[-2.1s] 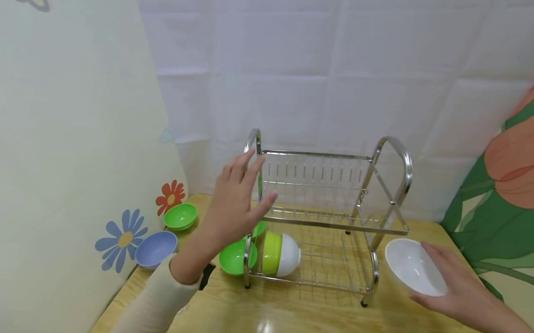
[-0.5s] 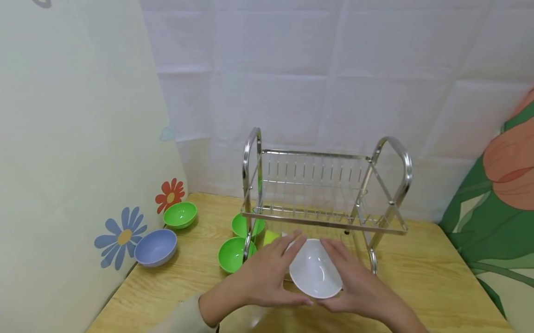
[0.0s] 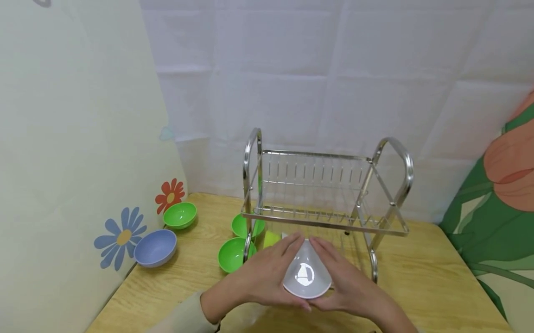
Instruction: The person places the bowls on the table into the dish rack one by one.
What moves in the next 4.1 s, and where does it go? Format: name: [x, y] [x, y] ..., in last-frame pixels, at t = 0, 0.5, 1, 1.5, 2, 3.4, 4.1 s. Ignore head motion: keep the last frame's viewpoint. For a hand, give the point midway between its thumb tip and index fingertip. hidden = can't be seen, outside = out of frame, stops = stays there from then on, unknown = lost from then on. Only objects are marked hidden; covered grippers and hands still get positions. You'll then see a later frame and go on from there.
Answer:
white bowl: [306, 271] [304, 264] [303, 260] [305, 258] [307, 259] [327, 252] [316, 251]
left hand: [310, 273] [306, 269] [306, 263] [308, 260] [310, 263] [275, 178] [276, 134]
right hand: [312, 272] [317, 257] [328, 239] [320, 236] [323, 237] [341, 232] [324, 237]

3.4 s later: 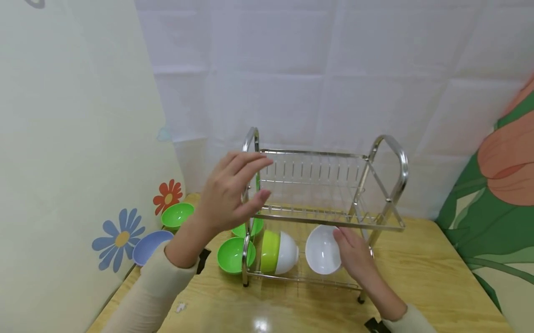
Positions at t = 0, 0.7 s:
left hand: [273, 176] [273, 133]
right hand: [338, 229] [322, 235]

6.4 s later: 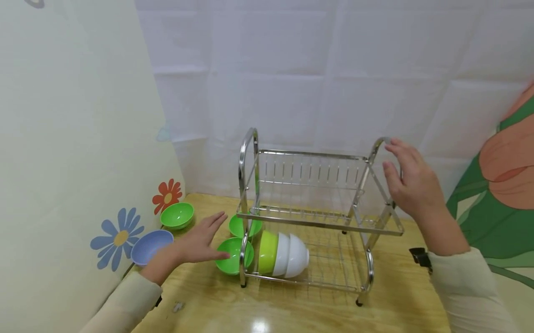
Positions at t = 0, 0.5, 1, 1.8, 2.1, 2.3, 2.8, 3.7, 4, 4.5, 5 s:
green bowl: [234, 256] [234, 256] [235, 256] [236, 256] [236, 256] [236, 255] [228, 254] [215, 250] [220, 252] [240, 257] [269, 259]

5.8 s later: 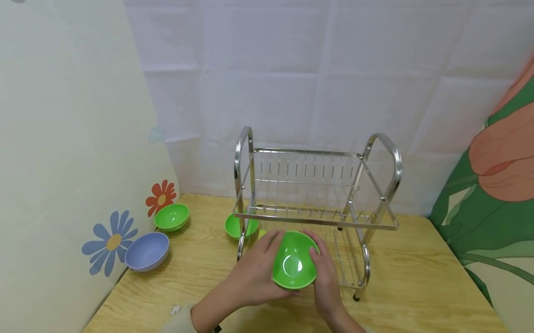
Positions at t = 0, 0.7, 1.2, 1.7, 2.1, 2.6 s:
green bowl: [295, 260] [300, 261] [320, 254] [329, 250] [322, 250] [316, 253]
left hand: [296, 264] [301, 266] [299, 271] [263, 201] [262, 160] [259, 143]
right hand: [312, 240] [317, 239] [336, 234] [339, 226] [324, 234] [316, 233]

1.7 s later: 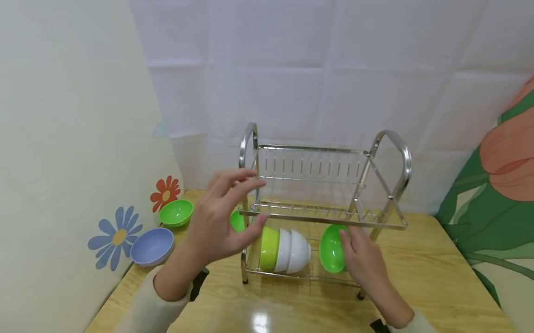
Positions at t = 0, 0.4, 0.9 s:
green bowl: [335, 249] [327, 249] [321, 251]
left hand: [269, 200] [268, 158] [265, 140]
right hand: [344, 225] [330, 233] [321, 231]

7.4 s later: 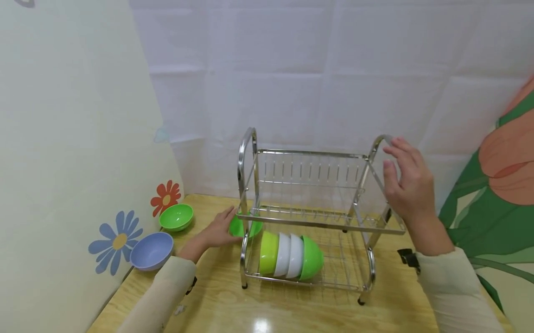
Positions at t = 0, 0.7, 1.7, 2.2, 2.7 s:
green bowl: [245, 227] [248, 227] [245, 226] [232, 225] [226, 225]
left hand: [242, 224] [244, 230] [243, 228] [231, 227] [224, 227]

